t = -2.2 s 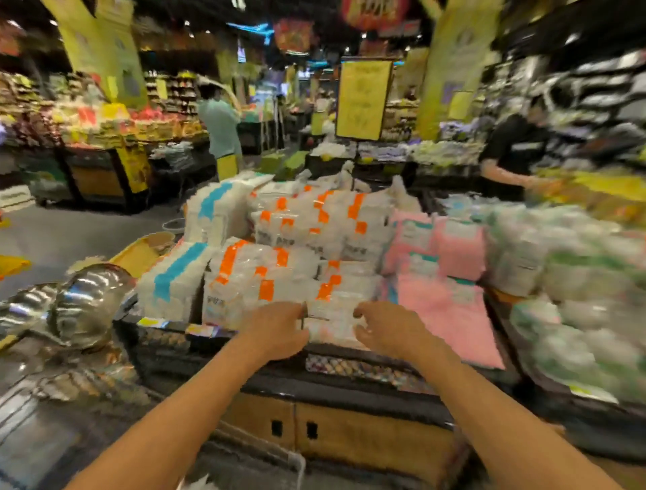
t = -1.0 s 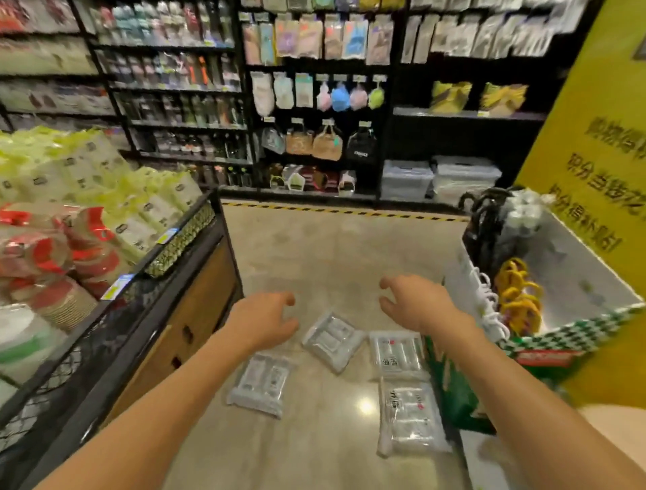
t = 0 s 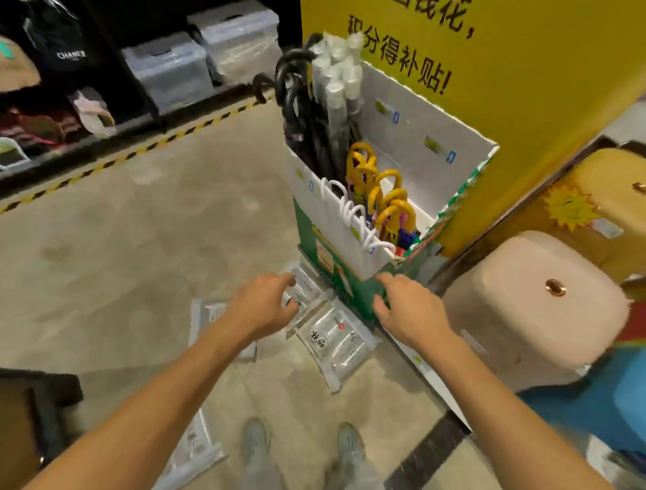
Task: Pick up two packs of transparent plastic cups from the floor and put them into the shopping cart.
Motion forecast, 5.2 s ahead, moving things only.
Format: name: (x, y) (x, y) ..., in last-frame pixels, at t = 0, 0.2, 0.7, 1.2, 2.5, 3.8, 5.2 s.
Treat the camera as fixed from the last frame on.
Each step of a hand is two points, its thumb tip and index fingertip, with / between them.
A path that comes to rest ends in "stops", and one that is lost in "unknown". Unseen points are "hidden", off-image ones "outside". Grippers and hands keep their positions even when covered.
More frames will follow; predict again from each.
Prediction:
left hand: (295, 300)/(294, 284) (301, 292)/(304, 279) (313, 314)/(319, 302) (331, 324)/(336, 311) unknown
right hand: (375, 291)/(377, 276) (367, 305)/(371, 297) (346, 341)/(355, 328) (350, 347)/(363, 340) unknown

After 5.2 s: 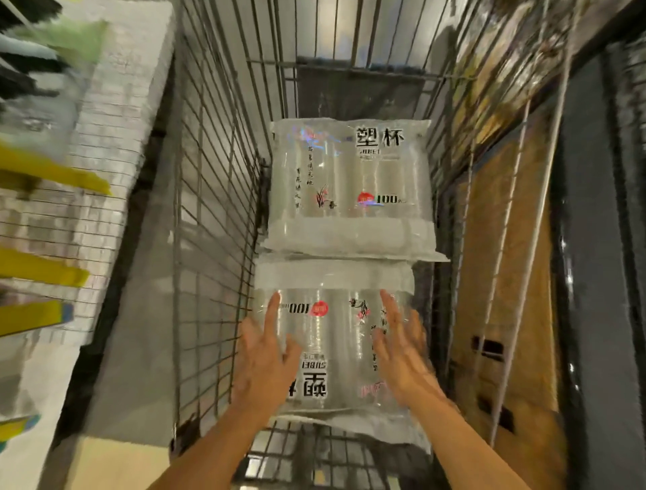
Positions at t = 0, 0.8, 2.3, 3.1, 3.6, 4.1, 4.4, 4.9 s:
pack of transparent plastic cups: (334, 346) (333, 312) stops
left hand: (294, 335)/(272, 292) (90, 23)/(54, 46) unknown

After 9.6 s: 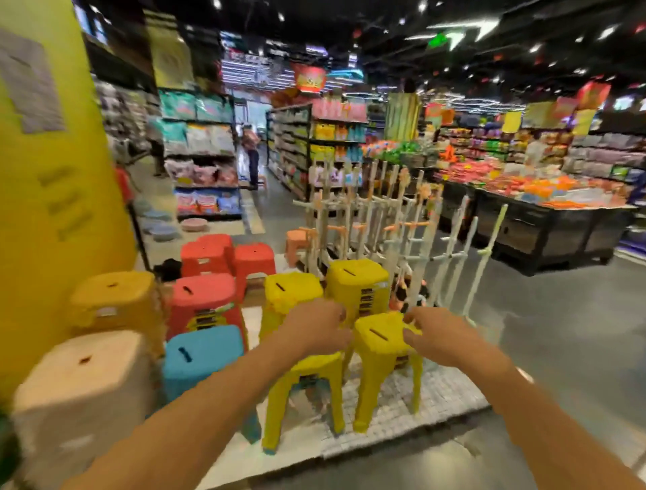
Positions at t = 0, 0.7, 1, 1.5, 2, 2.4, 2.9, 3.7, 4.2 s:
left hand: (354, 330)/(339, 326) outside outside unknown
right hand: (401, 328)/(402, 319) outside outside outside unknown

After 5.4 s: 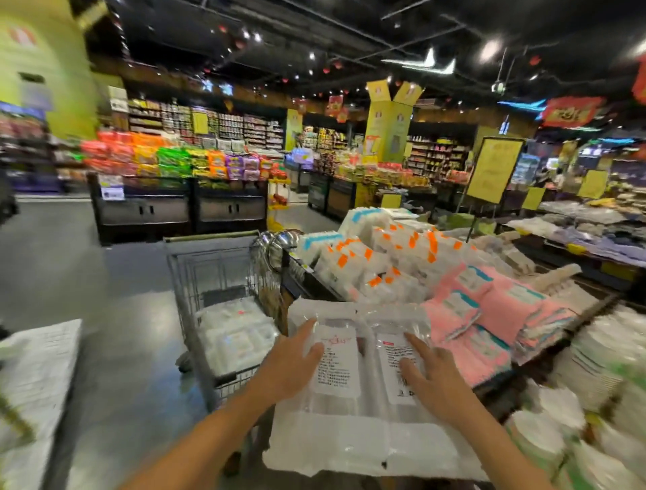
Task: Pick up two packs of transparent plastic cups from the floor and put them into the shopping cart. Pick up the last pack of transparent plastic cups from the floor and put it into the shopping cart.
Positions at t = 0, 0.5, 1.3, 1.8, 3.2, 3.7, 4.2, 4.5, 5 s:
pack of transparent plastic cups: (363, 384) (289, 315) (247, 263) (234, 279) (234, 269) hidden hidden hidden hidden
left hand: (323, 343)/(316, 317) (258, 290)/(249, 278) (223, 246)/(216, 239) (218, 265)/(209, 261) (229, 251)/(226, 255) (297, 238)/(299, 240) (418, 330)/(425, 333) outside unknown
right hand: (406, 364)/(411, 336) (311, 291)/(312, 276) (260, 247)/(262, 238) (245, 266)/(247, 260) (257, 248)/(262, 253) (321, 243)/(326, 245) (451, 371)/(464, 381) outside unknown

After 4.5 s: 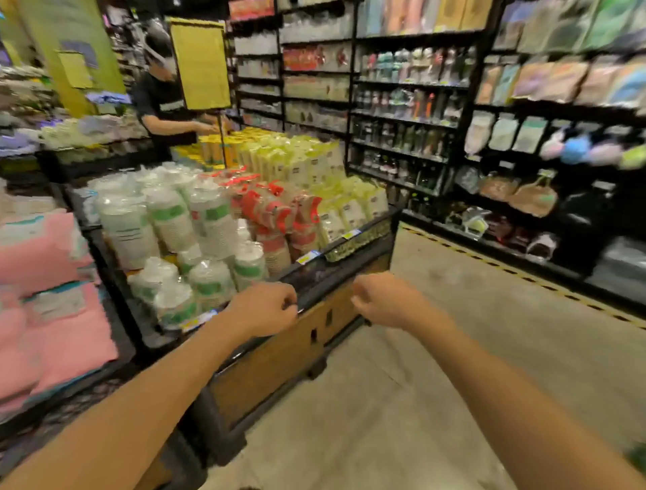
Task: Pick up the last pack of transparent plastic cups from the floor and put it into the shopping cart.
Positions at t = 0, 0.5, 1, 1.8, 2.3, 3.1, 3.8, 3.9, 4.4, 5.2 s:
pack of transparent plastic cups: hidden (533, 480) (533, 480) (533, 480) (531, 475) (543, 341) (464, 228) (429, 230) (241, 300) outside
left hand: (291, 305)/(291, 303) (483, 308)/(481, 305) (584, 315)/(582, 317) (560, 378)/(561, 378) (514, 449)/(509, 435) (519, 323)/(518, 309) (429, 215)/(419, 197) (392, 218)/(377, 199) (179, 306)/(143, 289) unknown
right hand: (344, 298)/(353, 301) (554, 319)/(560, 318) outside (615, 411)/(616, 413) (555, 478)/(565, 473) (569, 339)/(577, 328) (480, 206)/(476, 188) (439, 206)/(435, 186) (246, 255)/(233, 231) outside

